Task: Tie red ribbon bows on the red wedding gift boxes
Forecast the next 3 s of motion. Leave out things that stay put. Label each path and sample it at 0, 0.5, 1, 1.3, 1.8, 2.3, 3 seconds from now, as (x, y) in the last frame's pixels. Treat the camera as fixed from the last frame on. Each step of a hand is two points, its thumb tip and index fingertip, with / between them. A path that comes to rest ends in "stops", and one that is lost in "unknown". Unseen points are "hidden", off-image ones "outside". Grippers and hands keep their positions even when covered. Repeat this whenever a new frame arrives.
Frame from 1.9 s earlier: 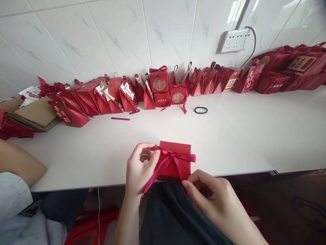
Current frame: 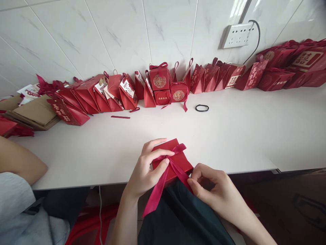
left hand: (166, 158)/(175, 155) (170, 157)/(175, 153) (169, 153)/(175, 151) (148, 145)/(146, 161) (157, 149)/(152, 164) (156, 148)/(154, 163) (157, 152)/(159, 153)
right hand: (188, 179)/(197, 191) (166, 217)/(178, 237) (165, 205)/(170, 225) (205, 142)/(215, 165) (184, 140)/(192, 156) (191, 141)/(194, 156) (186, 177)/(190, 135)

